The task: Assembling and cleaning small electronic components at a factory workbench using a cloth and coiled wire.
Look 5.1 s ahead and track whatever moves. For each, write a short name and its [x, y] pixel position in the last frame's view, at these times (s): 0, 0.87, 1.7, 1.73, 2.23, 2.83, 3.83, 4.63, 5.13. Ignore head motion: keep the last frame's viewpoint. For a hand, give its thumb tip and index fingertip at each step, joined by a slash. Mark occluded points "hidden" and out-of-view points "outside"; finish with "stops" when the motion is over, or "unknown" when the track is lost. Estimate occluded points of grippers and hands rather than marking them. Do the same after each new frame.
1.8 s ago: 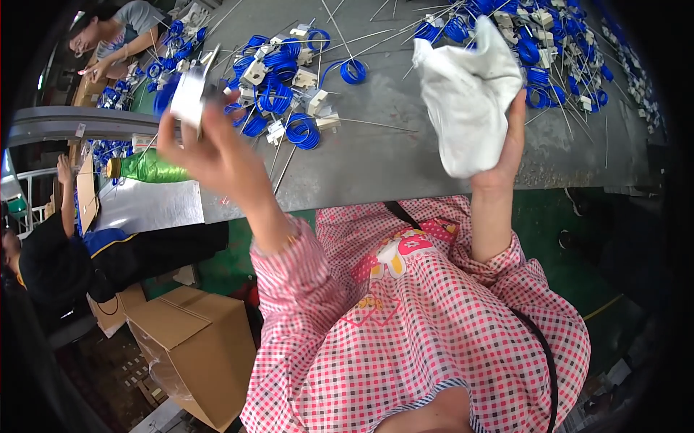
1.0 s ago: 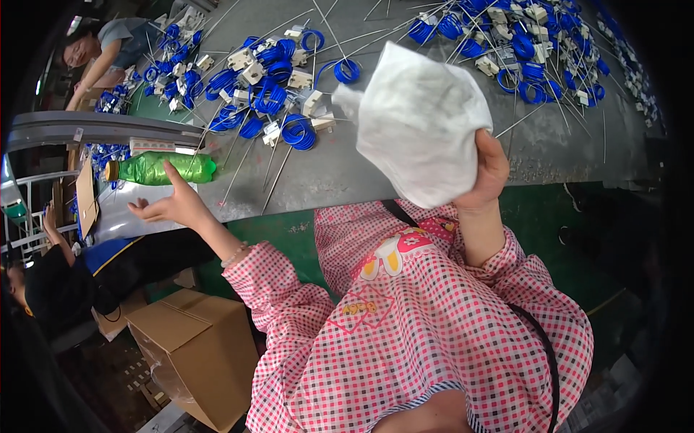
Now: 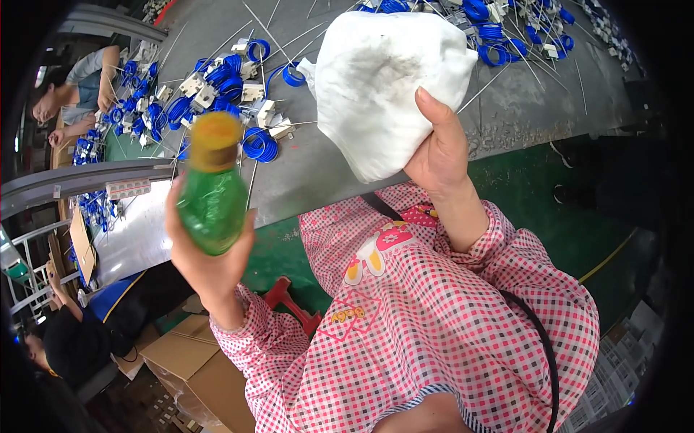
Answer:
white cleaning cloth: [388, 87] [425, 80] [430, 77] [428, 77] [433, 79] [432, 74] [442, 82] [430, 66] [423, 69]
green plastic bottle: [214, 189] [327, 157] [331, 163] [332, 165] [317, 138] [349, 143] [332, 116] [330, 170] [134, 267]
left hand: [246, 213]/[175, 185] [299, 197]/[281, 128] [294, 202]/[284, 131] [296, 205]/[287, 132] [295, 182]/[270, 108] [311, 188]/[301, 104] [304, 165]/[280, 76] [320, 208]/[283, 148] [137, 240]/[125, 273]
right hand: [422, 92]/[393, 60] [467, 88]/[434, 54] [479, 83]/[441, 49] [477, 83]/[440, 49] [482, 85]/[443, 49] [477, 87]/[443, 53] [484, 95]/[445, 53] [505, 69]/[456, 33] [461, 99]/[453, 42]

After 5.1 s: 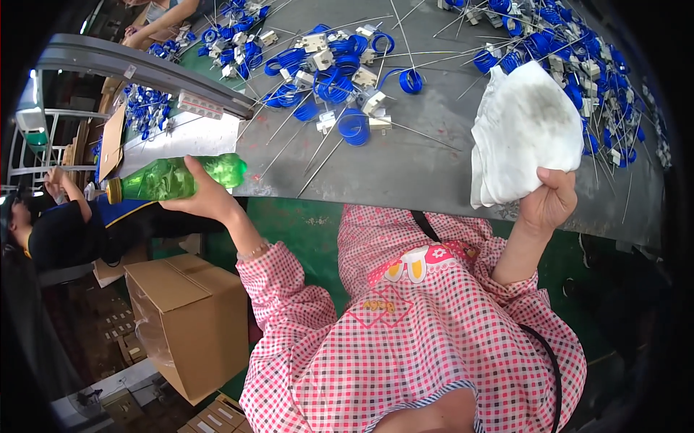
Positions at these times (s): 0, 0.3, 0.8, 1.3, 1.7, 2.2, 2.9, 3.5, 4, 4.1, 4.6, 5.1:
white cleaning cloth: [525, 132] [538, 139] [603, 171] [610, 202] [608, 213] [599, 193] [523, 124] [499, 131] [488, 129] [481, 119] [423, 135] [454, 134]
green plastic bottle: [176, 179] [206, 151] stops
thermostat with blue coil: hidden hidden hidden hidden [533, 82] [487, 129] [506, 170] [460, 152] [393, 155] [401, 167] [404, 178] [396, 154]
left hand: [194, 154]/[162, 180] [221, 138]/[184, 161] [232, 143]/[202, 155] [395, 112]/[384, 90] [532, 116]/[539, 94] [489, 135]/[497, 111] [501, 174]/[498, 131] [467, 156]/[437, 115] [404, 157]/[378, 108] [396, 170]/[389, 118] [408, 179]/[361, 152] [398, 158]/[358, 142]
right hand: [545, 169]/[553, 122] [568, 183]/[573, 129] [633, 212]/[627, 177] [627, 243]/[634, 211] [625, 252]/[634, 222] [622, 233]/[627, 199] [556, 162]/[532, 119] [524, 165]/[502, 119] [544, 144]/[522, 106] [520, 137]/[503, 95] [429, 166]/[427, 147] [512, 139]/[488, 103]

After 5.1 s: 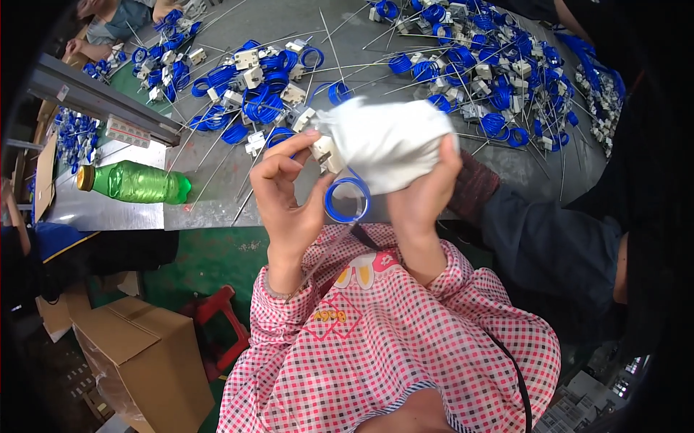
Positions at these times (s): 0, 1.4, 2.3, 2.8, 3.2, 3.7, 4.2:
white cleaning cloth: [390, 143] [371, 140] [399, 134] [390, 136] [411, 141] [414, 142] [402, 141]
thermostat with blue coil: [334, 169] [341, 174] [315, 211] [350, 206] [244, 120] [223, 106] [207, 104]
left hand: [335, 173]/[295, 160] [342, 181]/[312, 142] [309, 216]/[264, 204] [341, 231]/[353, 227] [236, 132]/[207, 108] [207, 120]/[209, 90] [193, 130]/[194, 96]
right hand: [450, 141]/[423, 110] [375, 168]/[374, 144] [417, 150]/[423, 116] [401, 166]/[395, 135] [440, 130]/[436, 108] [456, 129]/[445, 110] [453, 125]/[421, 104]

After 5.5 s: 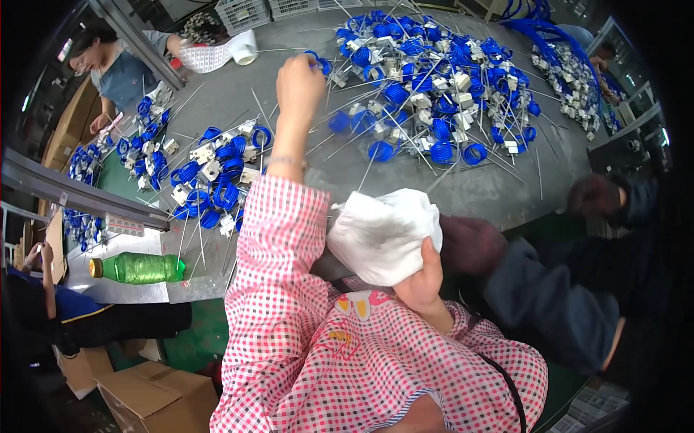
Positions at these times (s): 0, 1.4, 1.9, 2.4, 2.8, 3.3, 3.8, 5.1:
white cleaning cloth: [383, 233] [390, 217] [396, 218] [390, 194] [412, 184] [403, 183] [397, 186] [369, 208]
thermostat with blue coil: [316, 63] [320, 87] [314, 64] [342, 116] [379, 150] [397, 168] [346, 170] [303, 178]
left hand: [309, 66]/[309, 61] [319, 75]/[318, 66] [300, 39]/[313, 47] [320, 116]/[333, 113] [402, 178]/[392, 165] [399, 208]/[392, 171] [356, 209]/[346, 172] [314, 203]/[287, 169]
right hand: [425, 238]/[395, 211] [449, 198]/[423, 176] [454, 203]/[428, 180] [445, 184]/[424, 160] [442, 186]/[417, 160] [451, 188]/[425, 159] [413, 200]/[407, 171] [371, 251]/[392, 190]

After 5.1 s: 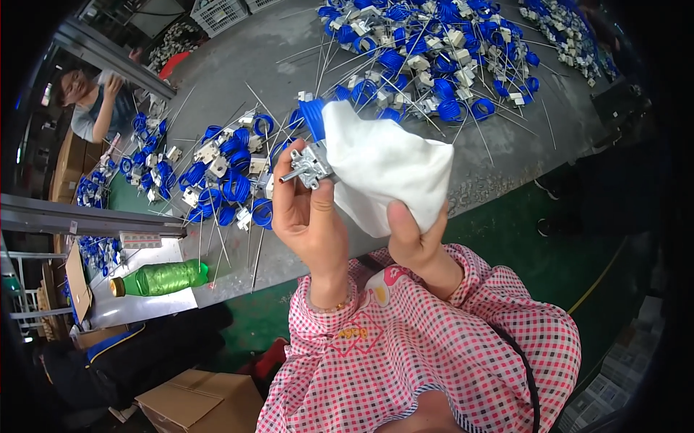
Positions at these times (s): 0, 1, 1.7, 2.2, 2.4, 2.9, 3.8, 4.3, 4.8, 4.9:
white cleaning cloth: [385, 170] [375, 178] [395, 167] [364, 196] [380, 195] [367, 195] [369, 192] [377, 209] [384, 195] [378, 210]
thermostat with blue coil: [311, 155] [318, 150] [329, 165] [298, 166] [284, 171] [286, 172] [296, 197] [296, 189] [311, 194] [300, 191]
left hand: [327, 176]/[294, 147] [322, 182]/[299, 148] [336, 195]/[304, 156] [308, 197]/[275, 159] [288, 206]/[257, 165] [301, 205]/[266, 168] [302, 229]/[263, 185] [312, 226]/[277, 181] [324, 222]/[294, 182] [316, 222]/[288, 181]
right hand: [395, 215]/[406, 148] [358, 210]/[381, 153] [374, 184]/[388, 145] [352, 227]/[353, 190] [379, 211]/[400, 154] [354, 234]/[354, 181] [357, 226]/[344, 195] [367, 230]/[353, 211] [368, 222]/[365, 189] [363, 231]/[358, 200]

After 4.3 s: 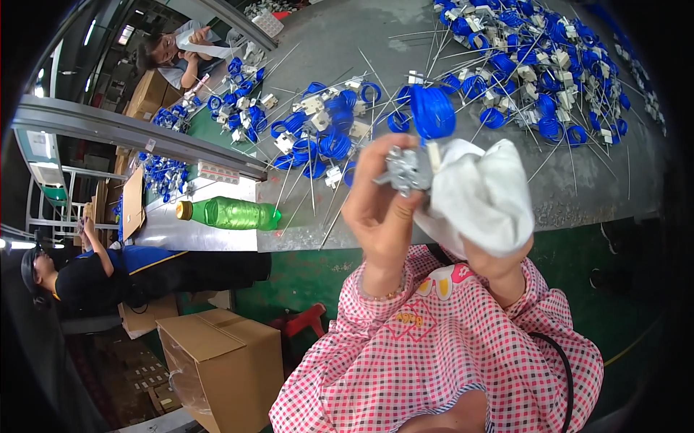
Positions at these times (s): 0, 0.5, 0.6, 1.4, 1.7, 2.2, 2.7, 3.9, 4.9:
white cleaning cloth: [480, 197] [491, 185] [481, 198] [470, 165] [493, 162] [500, 156] [508, 160] [447, 180] [497, 137]
thermostat with blue coil: [415, 156] [427, 165] [417, 159] [430, 144] [457, 152] [436, 155] [424, 152] [402, 117] [436, 157]
left hand: [423, 194]/[397, 144] [433, 194]/[412, 149] [427, 192]/[406, 146] [455, 184]/[396, 143] [470, 183]/[431, 144] [436, 190]/[421, 148] [413, 184]/[409, 145] [414, 181]/[408, 157] [457, 193]/[413, 149]
right hand: [465, 215]/[459, 192] [469, 207]/[475, 175] [461, 214]/[466, 183] [474, 165]/[462, 147] [495, 165]/[481, 145] [481, 182]/[481, 159] [511, 179]/[510, 144] [452, 220]/[464, 187] [527, 155]/[510, 121]

